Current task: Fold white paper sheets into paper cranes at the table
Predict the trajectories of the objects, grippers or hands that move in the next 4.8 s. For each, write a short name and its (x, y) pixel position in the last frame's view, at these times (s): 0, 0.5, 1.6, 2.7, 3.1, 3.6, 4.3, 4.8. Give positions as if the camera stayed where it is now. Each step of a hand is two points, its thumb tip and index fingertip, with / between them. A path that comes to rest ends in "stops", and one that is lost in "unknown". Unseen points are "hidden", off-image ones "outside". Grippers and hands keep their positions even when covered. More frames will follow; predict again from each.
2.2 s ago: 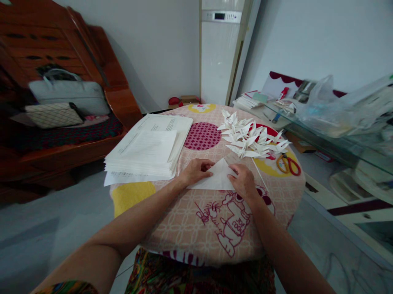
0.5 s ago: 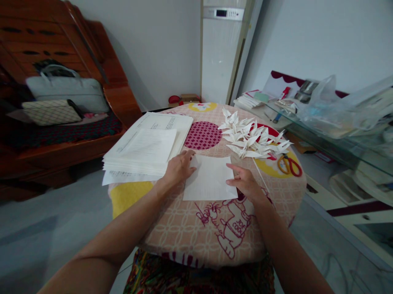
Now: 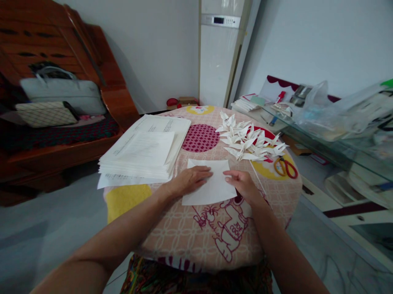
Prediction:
white square paper sheet: (210, 181) (209, 182) (210, 174) stops
left hand: (204, 182)/(215, 175) (205, 186)/(215, 177) (199, 174)/(196, 176) (191, 172)/(189, 176) stops
right hand: (227, 179)/(223, 173) (228, 187)/(218, 180) (229, 172)/(227, 176) (231, 170)/(230, 174) stops

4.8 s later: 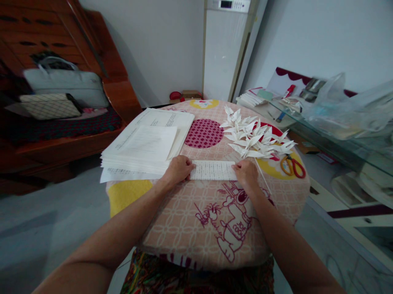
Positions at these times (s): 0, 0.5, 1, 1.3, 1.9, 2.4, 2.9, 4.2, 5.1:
left hand: (193, 166)/(192, 171) (193, 166)/(191, 171) (197, 171)/(210, 165) (203, 174)/(215, 172) (204, 175)/(216, 173) (203, 176)/(215, 173) (203, 178)/(219, 176) (204, 180)/(220, 181) (195, 184)/(208, 183)
right hand: (234, 166)/(235, 169) (234, 166)/(235, 169) (234, 165)/(235, 168) (234, 165)/(235, 168) (234, 165)/(235, 168) (233, 165)/(236, 168) (234, 165)/(235, 167) (239, 180)/(236, 181) (227, 177)/(225, 176)

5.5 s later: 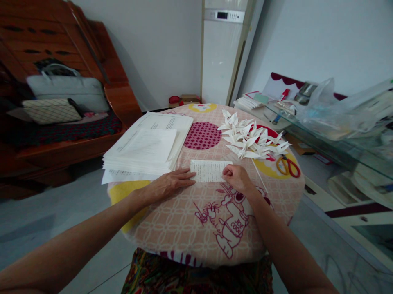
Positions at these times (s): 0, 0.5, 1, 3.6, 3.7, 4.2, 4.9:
left hand: (180, 186)/(195, 184) (182, 174)/(190, 171) (195, 163)/(198, 158) unknown
right hand: (225, 177)/(223, 177) (225, 178)/(223, 177) (225, 176)/(224, 177) (192, 232)/(193, 231) (199, 221)/(197, 219) (217, 171)/(211, 168) (234, 165)/(235, 163)

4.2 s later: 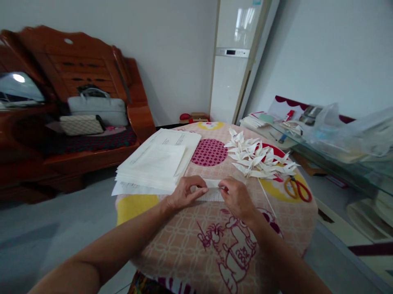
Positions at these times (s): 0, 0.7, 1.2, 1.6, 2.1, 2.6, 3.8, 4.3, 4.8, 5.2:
white square paper sheet: (212, 190) (222, 188) (215, 191) (217, 195) (215, 198) (218, 187) stops
left hand: (205, 185)/(205, 188) (204, 181)/(203, 158) (202, 198)/(208, 190) (203, 203)/(212, 195) (204, 208)/(215, 196) (204, 186)/(201, 191) (198, 182)/(197, 166) stops
right hand: (223, 189)/(217, 186) (240, 184)/(241, 182) (232, 190)/(228, 189) (240, 196)/(226, 195) (234, 206)/(219, 200) (233, 195)/(232, 198) (234, 189)/(231, 186) stops

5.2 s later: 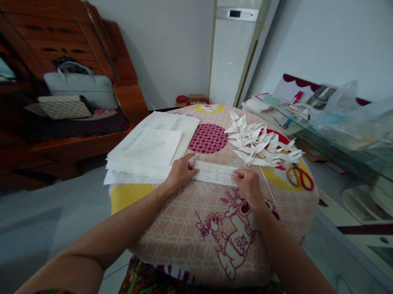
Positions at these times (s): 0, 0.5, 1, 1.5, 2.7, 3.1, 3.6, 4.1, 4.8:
left hand: (196, 170)/(195, 154) (196, 170)/(197, 157) (197, 172)/(212, 165) (202, 184)/(218, 183) (206, 185)/(216, 185) (203, 186)/(215, 185) (196, 184)/(203, 186) unknown
right hand: (233, 176)/(231, 174) (234, 176)/(231, 173) (234, 176)/(231, 172) (237, 173)/(235, 170) (244, 186)/(244, 186) (226, 183)/(225, 183) (226, 183)/(226, 183) (229, 179)/(229, 180) (243, 165)/(241, 166)

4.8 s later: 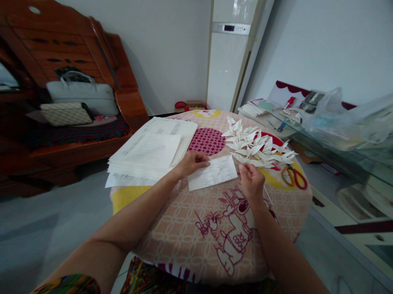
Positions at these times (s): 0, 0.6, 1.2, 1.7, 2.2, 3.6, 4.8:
white square paper sheet: (212, 172) (217, 164) (216, 167) (214, 173) stops
left hand: (210, 165)/(207, 165) (210, 160)/(213, 158) (197, 156)/(192, 157) (203, 160)/(205, 150) (206, 165)/(206, 156) (210, 165)/(210, 164) (214, 165)/(213, 166)
right hand: (240, 166)/(238, 168) (229, 168)/(222, 160) (234, 170)/(232, 165) (230, 172)/(229, 169) (230, 171)/(236, 158) (229, 174)/(227, 172) (228, 172)/(225, 171)

